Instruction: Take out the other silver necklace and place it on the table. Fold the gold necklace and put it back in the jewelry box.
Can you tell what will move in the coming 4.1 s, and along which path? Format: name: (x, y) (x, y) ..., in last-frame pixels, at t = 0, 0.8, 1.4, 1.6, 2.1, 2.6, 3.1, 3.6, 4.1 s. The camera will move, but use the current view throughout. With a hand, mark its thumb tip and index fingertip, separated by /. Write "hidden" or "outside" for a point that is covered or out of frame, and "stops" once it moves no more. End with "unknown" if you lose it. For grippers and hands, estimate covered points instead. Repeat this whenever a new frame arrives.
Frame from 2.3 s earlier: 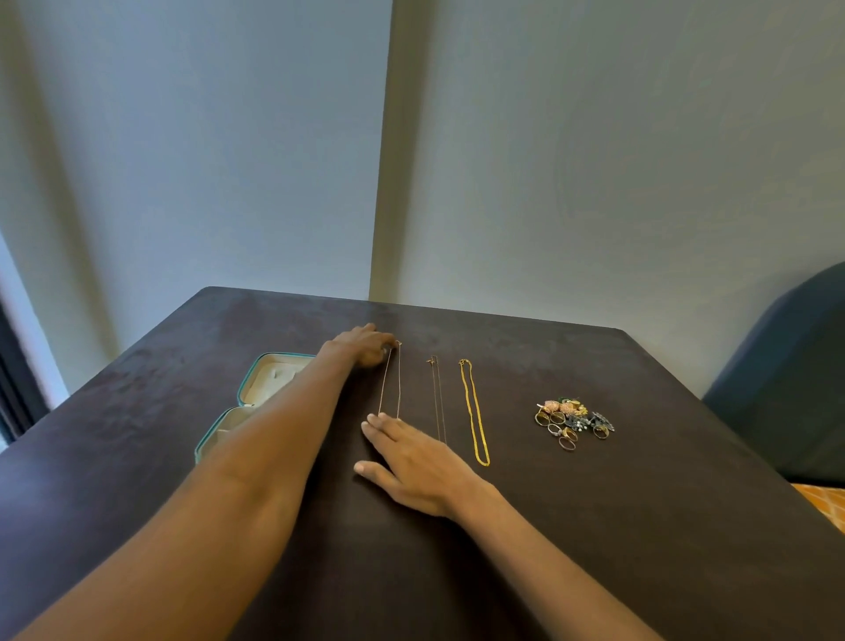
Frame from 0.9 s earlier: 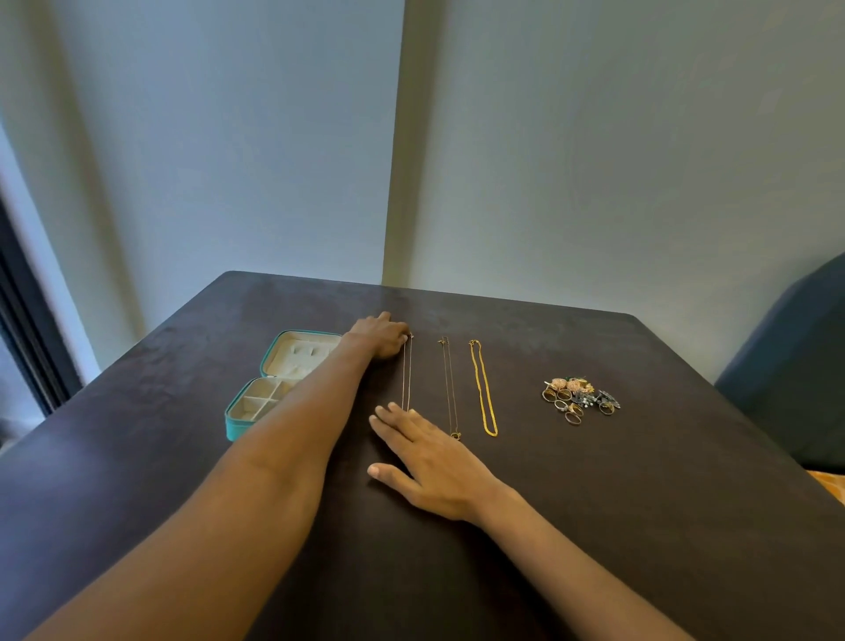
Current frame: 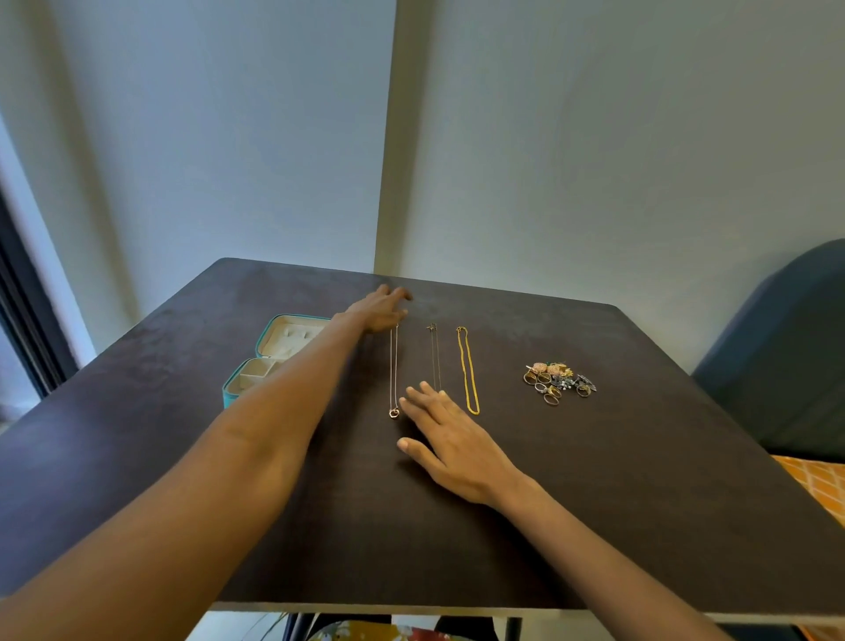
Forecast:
left hand: (404, 312)/(406, 298) (418, 326)/(421, 319) (424, 321)/(425, 313) (441, 317)/(446, 307) (456, 327)/(460, 325) (456, 328)/(458, 326) (449, 314)/(457, 307) (442, 314)/(453, 305) (489, 287)/(496, 316)
right hand: (400, 438)/(399, 394) (400, 444)/(406, 398) (402, 440)/(405, 395) (432, 429)/(433, 385) (446, 440)/(446, 394) (447, 441)/(445, 393) (473, 335)/(467, 336) (471, 327)/(479, 330) (482, 308)/(485, 321)

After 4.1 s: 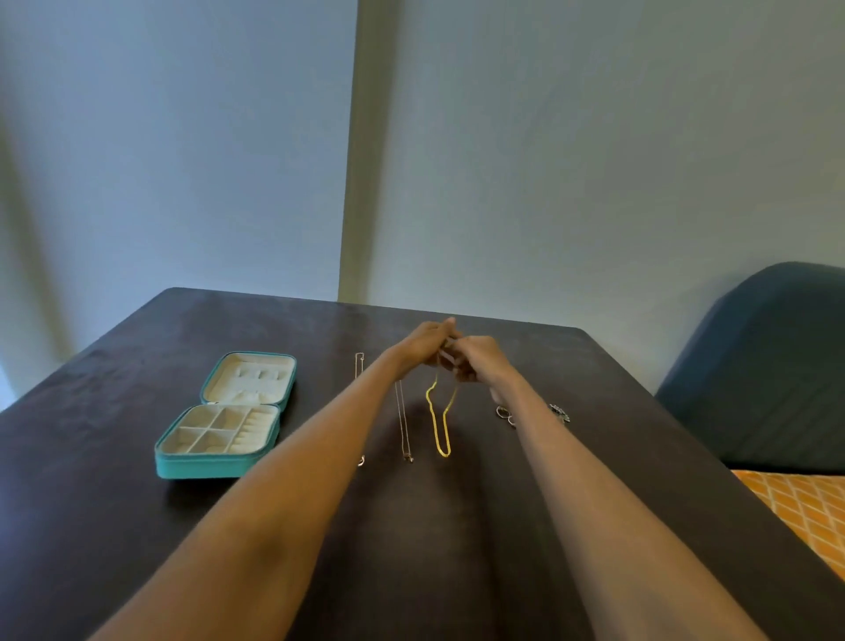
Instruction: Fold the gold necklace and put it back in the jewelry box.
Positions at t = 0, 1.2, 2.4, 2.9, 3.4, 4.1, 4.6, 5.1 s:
gold chain necklace: (441, 416) (417, 437) (369, 401) (385, 408) (387, 414) (383, 405) (382, 383) (364, 382)
left hand: (456, 319)/(464, 348) (420, 314)/(438, 329) (384, 329)/(397, 338) (409, 361)/(417, 375) (414, 350)/(418, 382) (403, 357)/(410, 366) (373, 322)/(413, 345) (343, 315)/(402, 345)
right hand: (450, 341)/(453, 355) (408, 328)/(431, 360) (388, 398)/(377, 396) (410, 383)/(415, 371) (419, 372)/(422, 363) (401, 402)/(392, 392) (400, 387)/(386, 381) (402, 367)/(386, 373)

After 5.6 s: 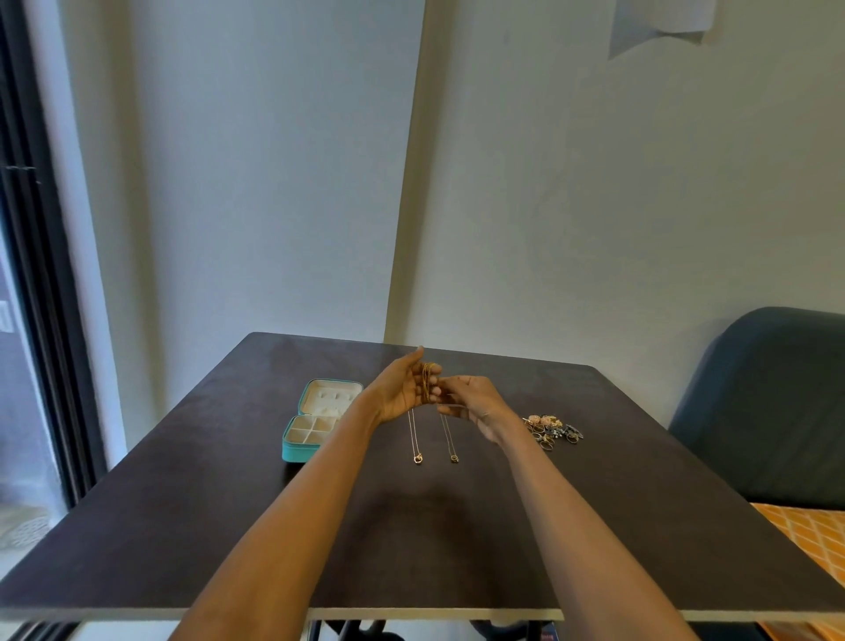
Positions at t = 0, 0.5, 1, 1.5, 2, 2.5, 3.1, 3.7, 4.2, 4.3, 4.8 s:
gold chain necklace: (426, 383) (427, 355) (428, 345) (413, 349) (355, 348) (334, 388) (318, 402) (319, 392) stops
left hand: (420, 349)/(436, 371) (435, 349)/(442, 344) (428, 350)/(424, 341) (396, 359)/(409, 350) (339, 356)/(342, 348) (313, 392)/(294, 383) (302, 397)/(304, 393) (300, 397)/(305, 384) stops
right hand: (436, 379)/(429, 387) (435, 347)/(428, 359) (439, 345)/(433, 353) (424, 337)/(418, 340) (361, 339)/(358, 343) (331, 375)/(330, 380) (318, 391)/(323, 400) (322, 368)/(323, 378) (320, 377)/(323, 378) (320, 386)/(322, 383) (316, 377)/(321, 377)

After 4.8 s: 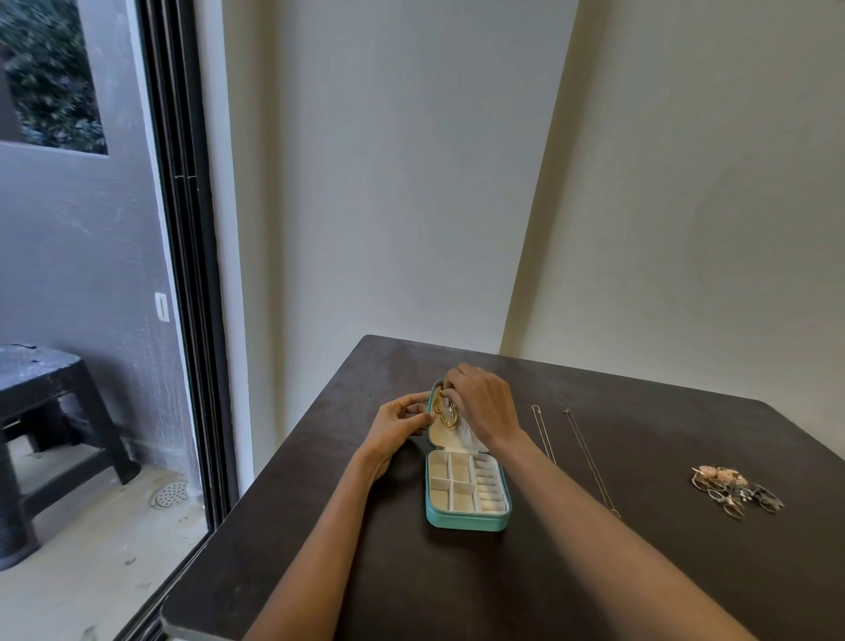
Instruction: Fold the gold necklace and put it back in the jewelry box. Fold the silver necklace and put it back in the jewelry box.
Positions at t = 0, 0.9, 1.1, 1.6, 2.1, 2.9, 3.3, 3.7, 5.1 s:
gold chain necklace: (448, 411) (445, 419) (443, 417) (445, 423) (443, 429) stops
thin silver necklace with dark pendant: (590, 463) (590, 463) (590, 463) (590, 463) (590, 463) (590, 463) (634, 447) (654, 439) outside
left hand: (433, 418)/(437, 398) (431, 418)/(434, 397) (432, 419)/(434, 397) (430, 420)/(432, 400) (421, 414)/(424, 399) (519, 369)/(528, 377) (536, 374)/(548, 372) (569, 375)/(577, 375) (590, 362)/(599, 374)
right hand: (446, 394)/(452, 395) (465, 451)/(450, 424) (459, 462)/(450, 443) (461, 463)/(448, 446) (462, 452)/(444, 438) (582, 408)/(568, 406) (570, 412)/(581, 414) (574, 394)/(570, 410) (591, 377)/(594, 400)

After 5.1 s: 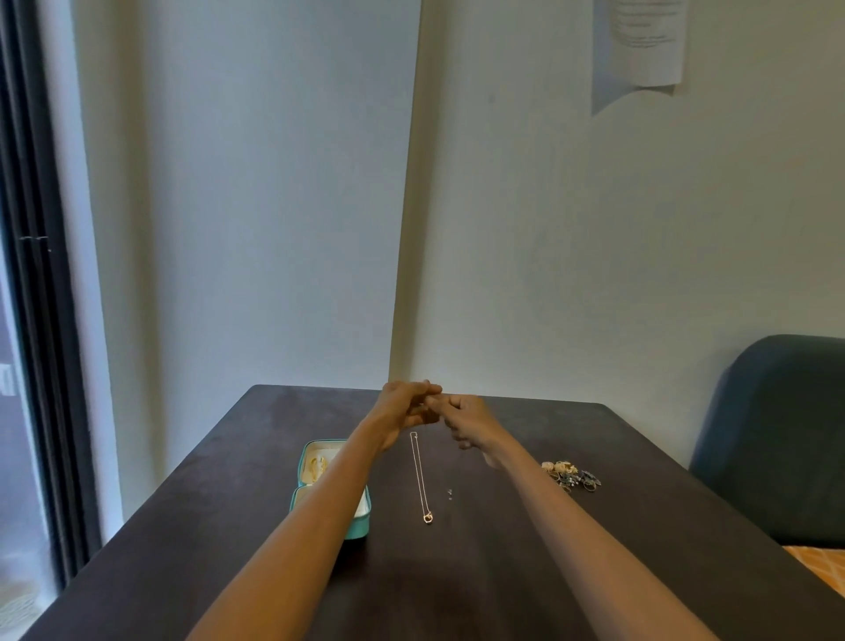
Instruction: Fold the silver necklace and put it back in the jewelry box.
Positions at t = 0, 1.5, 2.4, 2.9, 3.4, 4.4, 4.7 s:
thin silver necklace with dark pendant: (448, 469) (443, 458) (420, 441) (397, 431) (376, 420) (320, 414) (310, 438)
left hand: (430, 386)/(441, 395) (429, 421)/(442, 435) (386, 395)/(425, 409) (367, 396)/(405, 402) (348, 405)/(388, 407) (315, 441)/(292, 438) (313, 454)/(292, 446)
right hand: (427, 399)/(433, 418) (435, 419)/(438, 423) (450, 422)/(443, 419) (414, 424)/(411, 425) (402, 412)/(398, 421) (352, 401)/(348, 404) (344, 419)/(340, 421)

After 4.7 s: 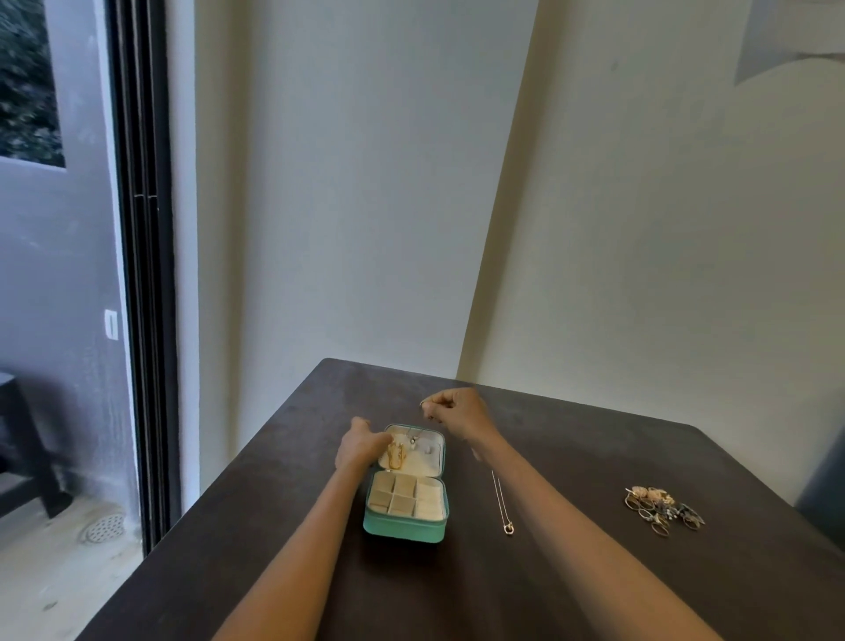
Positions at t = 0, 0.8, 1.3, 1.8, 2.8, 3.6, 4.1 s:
thin silver necklace with dark pendant: (419, 435) (413, 452) (417, 441) (413, 453) stops
left hand: (388, 439)/(366, 427) (382, 435)/(368, 416) (382, 434)/(370, 413) (384, 433)/(372, 415) (382, 438)/(380, 421) stops
right hand: (426, 409)/(421, 410) (413, 436)/(414, 442) (421, 418)/(418, 428) (412, 430)/(412, 439) (419, 447)/(420, 436) (413, 441)/(416, 433) (426, 467)/(421, 450)

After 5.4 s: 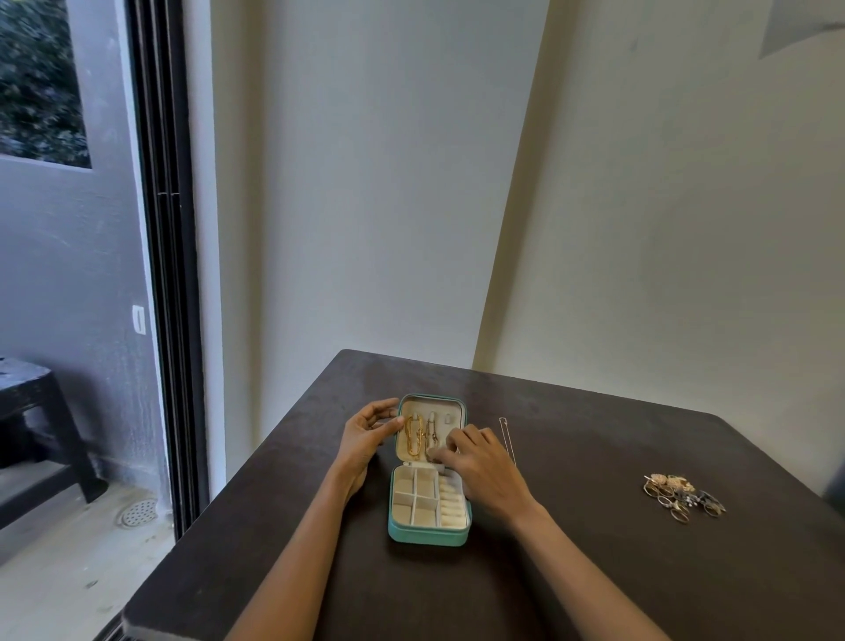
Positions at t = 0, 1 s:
left hand: (403, 422)/(401, 406) (369, 386)/(383, 395)
right hand: (438, 483)/(430, 461) (462, 449)/(439, 438)

